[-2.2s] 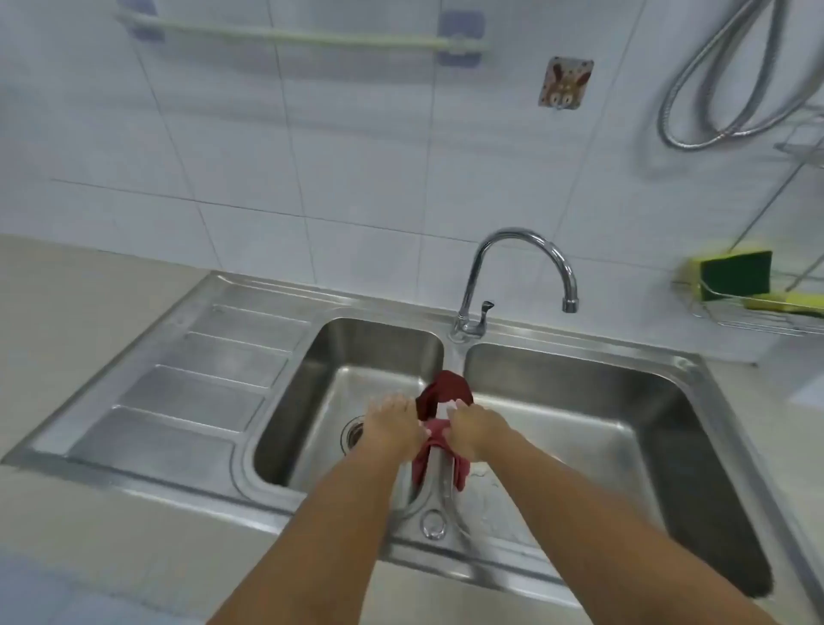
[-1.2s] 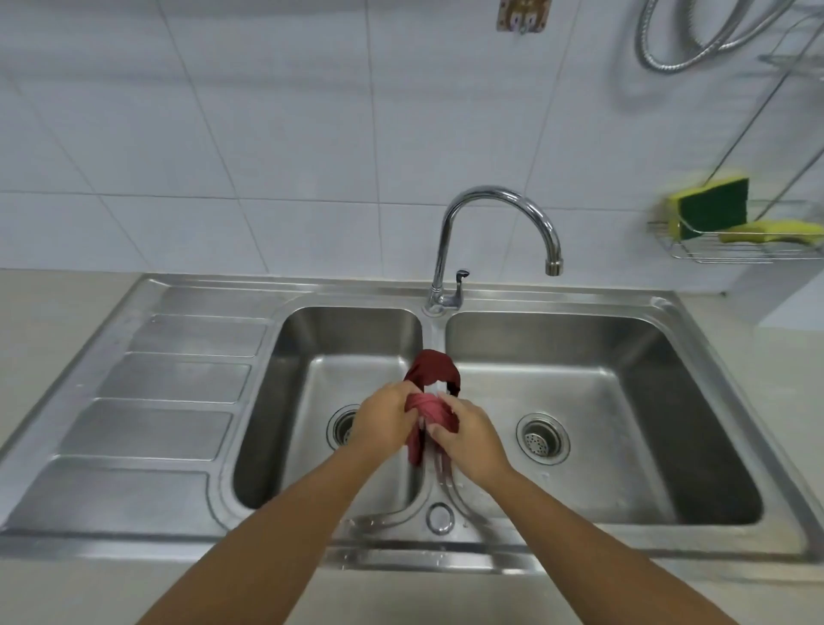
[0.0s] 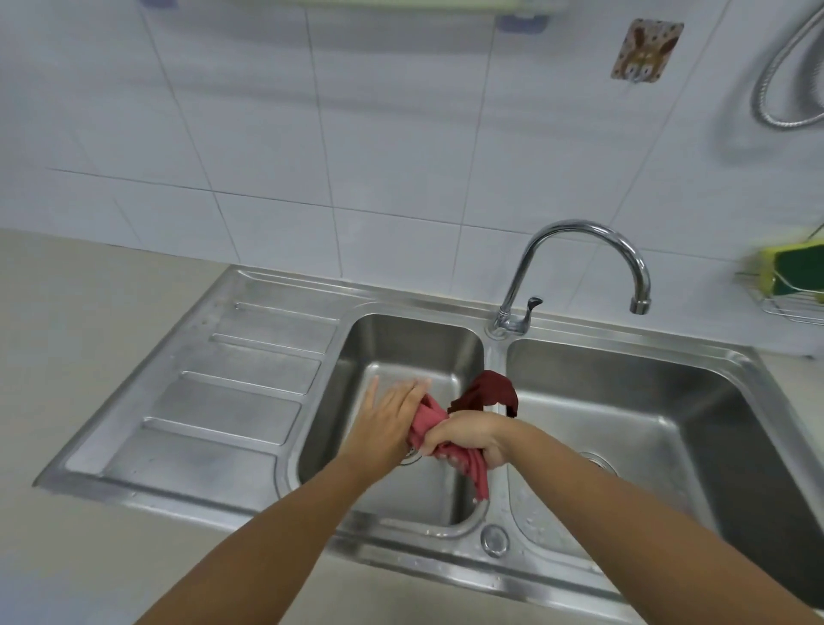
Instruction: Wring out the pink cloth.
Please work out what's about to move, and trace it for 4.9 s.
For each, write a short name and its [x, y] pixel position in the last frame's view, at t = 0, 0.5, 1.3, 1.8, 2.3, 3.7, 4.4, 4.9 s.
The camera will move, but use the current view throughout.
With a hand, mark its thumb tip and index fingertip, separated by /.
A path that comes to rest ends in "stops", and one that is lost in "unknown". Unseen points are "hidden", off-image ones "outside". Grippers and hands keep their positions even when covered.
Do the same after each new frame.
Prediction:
pink cloth: [435, 427] [424, 422] [417, 398] [411, 412] [411, 420] [404, 416] [404, 414] [397, 412]
left hand: [420, 445]/[422, 386] [409, 419]/[403, 415] [389, 424]/[396, 380] [392, 408]/[391, 404] [405, 433]/[391, 441] [383, 409]/[379, 408] [394, 413]/[380, 408] [377, 395]/[376, 397]
right hand: [423, 458]/[428, 451] [433, 428]/[438, 431] [414, 423]/[421, 417] [418, 433]/[427, 433] [422, 414]/[423, 413] [414, 421]/[418, 420] [416, 423]/[415, 401] [414, 410]/[416, 400]

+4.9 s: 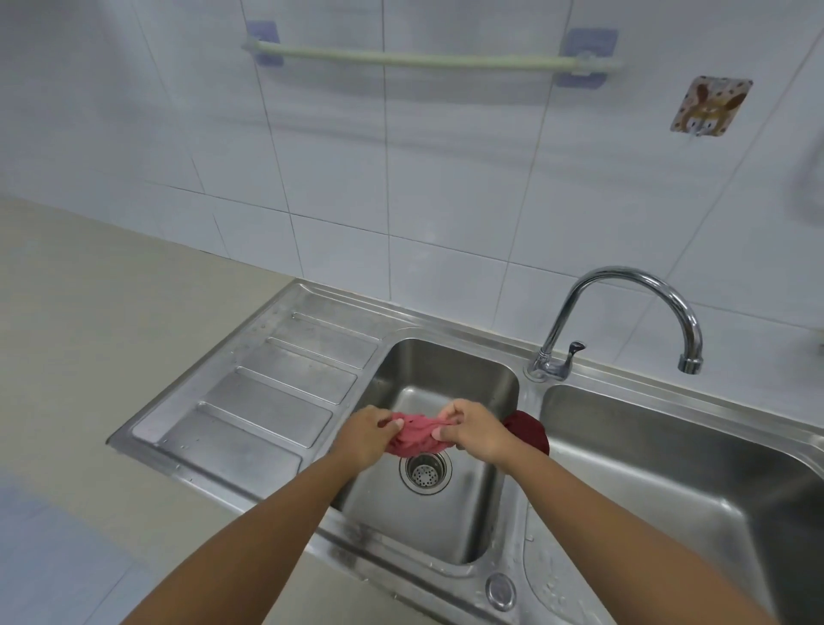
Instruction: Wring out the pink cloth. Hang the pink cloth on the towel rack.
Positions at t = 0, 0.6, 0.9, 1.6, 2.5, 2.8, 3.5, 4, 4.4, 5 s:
pink cloth: [417, 436] [412, 435] [420, 424] [437, 428] [416, 401] [372, 363] [274, 342] [208, 160] [242, 283] [271, 255]
left hand: [400, 415]/[400, 417] [398, 386]/[399, 386] [385, 379]/[388, 383] [360, 364]/[365, 372] [329, 353]/[337, 357] [295, 328]/[291, 338] [172, 273]/[176, 289] [98, 169]/[122, 154] [141, 240]/[173, 242] [172, 186]/[184, 175]
right hand: [435, 436]/[438, 427] [442, 392]/[449, 400] [463, 398]/[467, 394] [482, 379]/[468, 379] [475, 369]/[465, 365] [440, 330]/[432, 332] [359, 264]/[334, 273] [316, 177]/[287, 145] [327, 237]/[311, 232] [361, 192]/[346, 184]

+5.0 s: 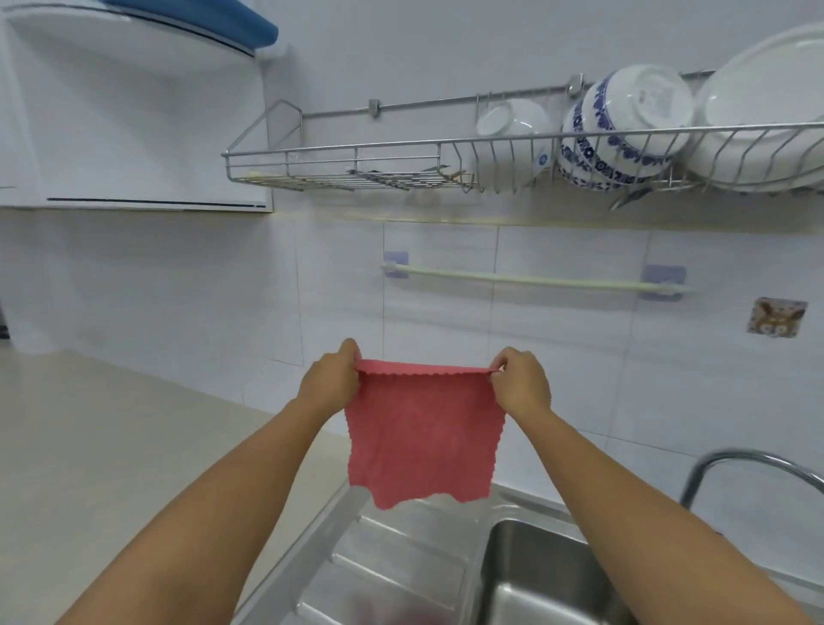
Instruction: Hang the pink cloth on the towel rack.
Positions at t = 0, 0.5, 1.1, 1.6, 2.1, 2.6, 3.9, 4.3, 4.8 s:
pink cloth: [424, 432] [467, 356] [490, 322] [488, 323] [490, 319] [485, 312] [486, 309] [469, 309] [461, 306]
left hand: [347, 371]/[355, 362] [414, 288]/[421, 292] [448, 263]/[441, 246] [456, 262]/[445, 268] [453, 264]/[445, 260] [449, 269]/[439, 270] [450, 286]/[431, 262] [433, 286]/[414, 261] [424, 283]/[408, 258]
right hand: [504, 377]/[492, 371] [527, 285]/[526, 285] [541, 276]/[545, 272] [540, 271]/[547, 285] [542, 275]/[549, 279] [531, 281]/[546, 285] [529, 292]/[544, 274] [515, 294]/[530, 276] [506, 294]/[521, 277]

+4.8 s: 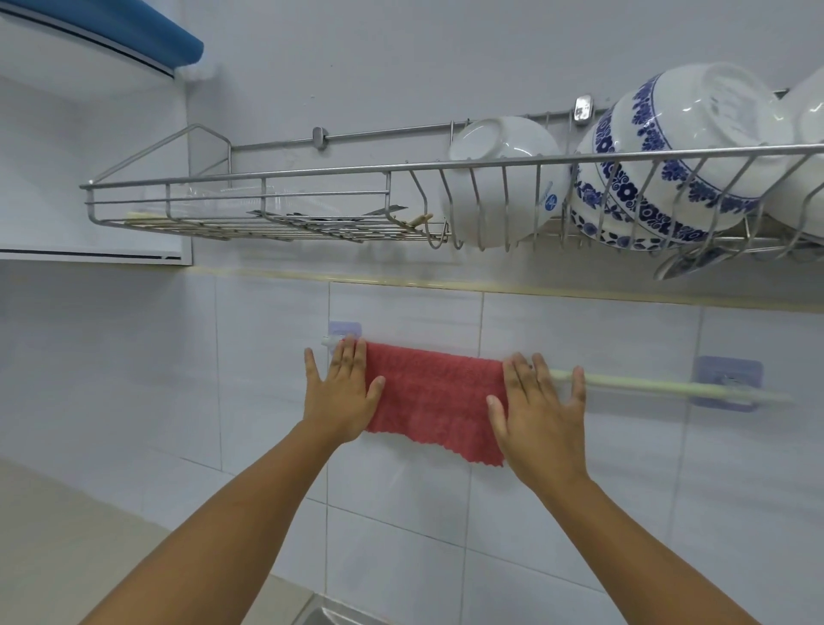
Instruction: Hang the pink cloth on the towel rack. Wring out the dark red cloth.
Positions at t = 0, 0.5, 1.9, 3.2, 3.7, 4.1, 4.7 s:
pink cloth: [434, 399] [430, 399] [416, 387] stops
left hand: [380, 372]/[358, 335] [382, 369]/[362, 336] outside outside outside outside outside
right hand: [496, 395]/[516, 367] [481, 394]/[502, 362] outside outside outside outside outside

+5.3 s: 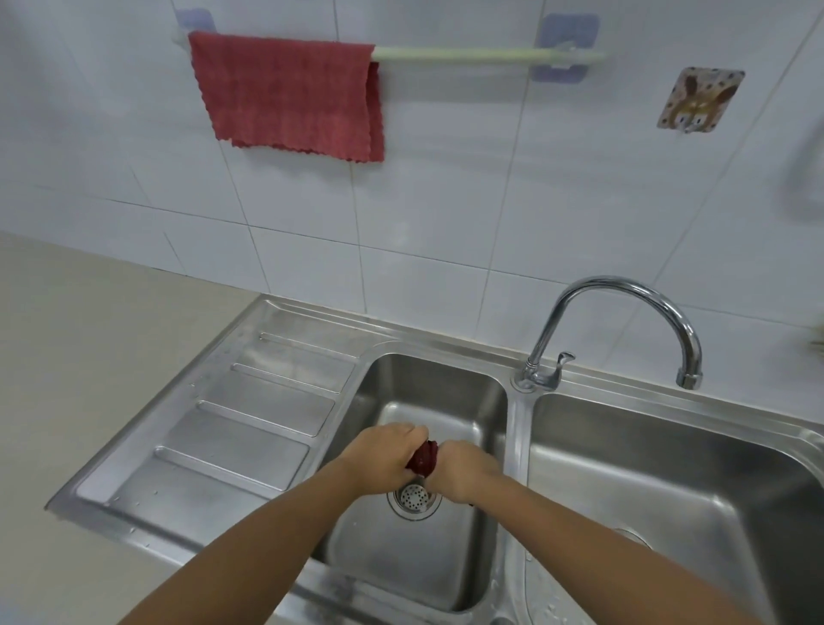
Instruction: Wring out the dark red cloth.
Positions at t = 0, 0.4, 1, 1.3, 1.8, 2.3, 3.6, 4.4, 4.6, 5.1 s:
dark red cloth: [424, 457] [432, 456] [419, 453] [430, 456] [417, 470] [422, 463] [413, 472] [443, 495] [459, 480] [421, 478]
left hand: [414, 464]/[413, 447] [421, 456]/[412, 448] [407, 456]/[402, 443] [404, 464]/[405, 418] [408, 466]/[394, 458] [416, 482]/[402, 486] [414, 475]/[414, 436] [419, 440]/[410, 417] [434, 472]/[434, 456] [393, 386]/[401, 403]
right hand: [431, 483]/[436, 482] [451, 455]/[456, 462] [434, 473]/[434, 459] [412, 469]/[424, 470] [425, 503]/[430, 500] [437, 457]/[439, 455] [419, 441]/[429, 455] [454, 413]/[461, 418] [456, 407]/[455, 394] [460, 440]/[459, 413]

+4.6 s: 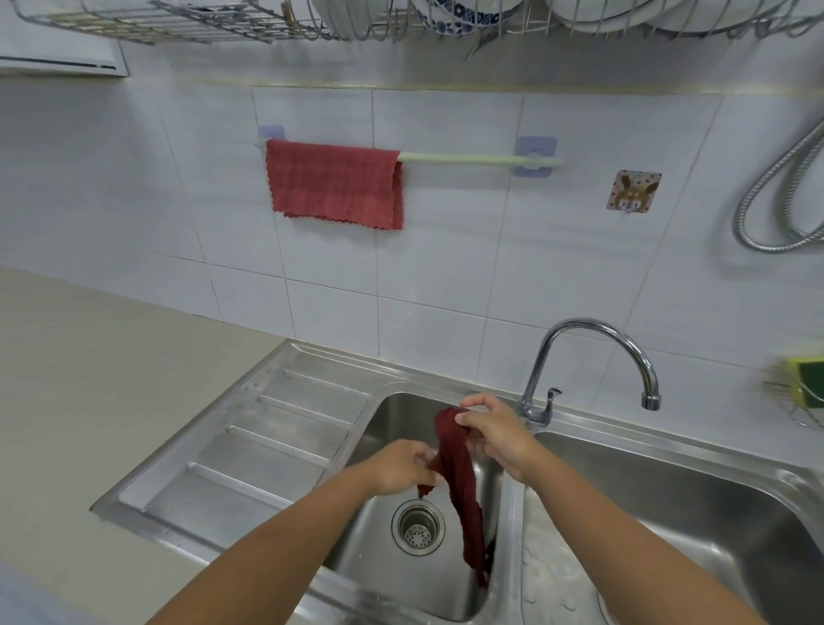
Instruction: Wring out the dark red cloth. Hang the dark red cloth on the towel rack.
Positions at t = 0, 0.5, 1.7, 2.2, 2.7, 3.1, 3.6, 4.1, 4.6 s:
dark red cloth: [460, 477] [427, 474] [393, 455] [276, 247] [252, 428] [217, 231] [262, 368] [271, 340] [327, 317]
left hand: [439, 478]/[439, 467] [405, 401]/[411, 416] [336, 411]/[335, 420] [195, 234]/[215, 212] [186, 354]/[168, 364] [156, 298]/[168, 296] [188, 311]/[191, 324] [201, 299]/[202, 308] [275, 273]/[276, 276]
right hand: [457, 420]/[457, 410] [461, 451]/[461, 428] [459, 445]/[463, 442] [374, 231]/[349, 198] [340, 342]/[334, 349] [306, 278]/[304, 276] [339, 304]/[319, 311] [340, 302]/[342, 298] [410, 268]/[426, 269]

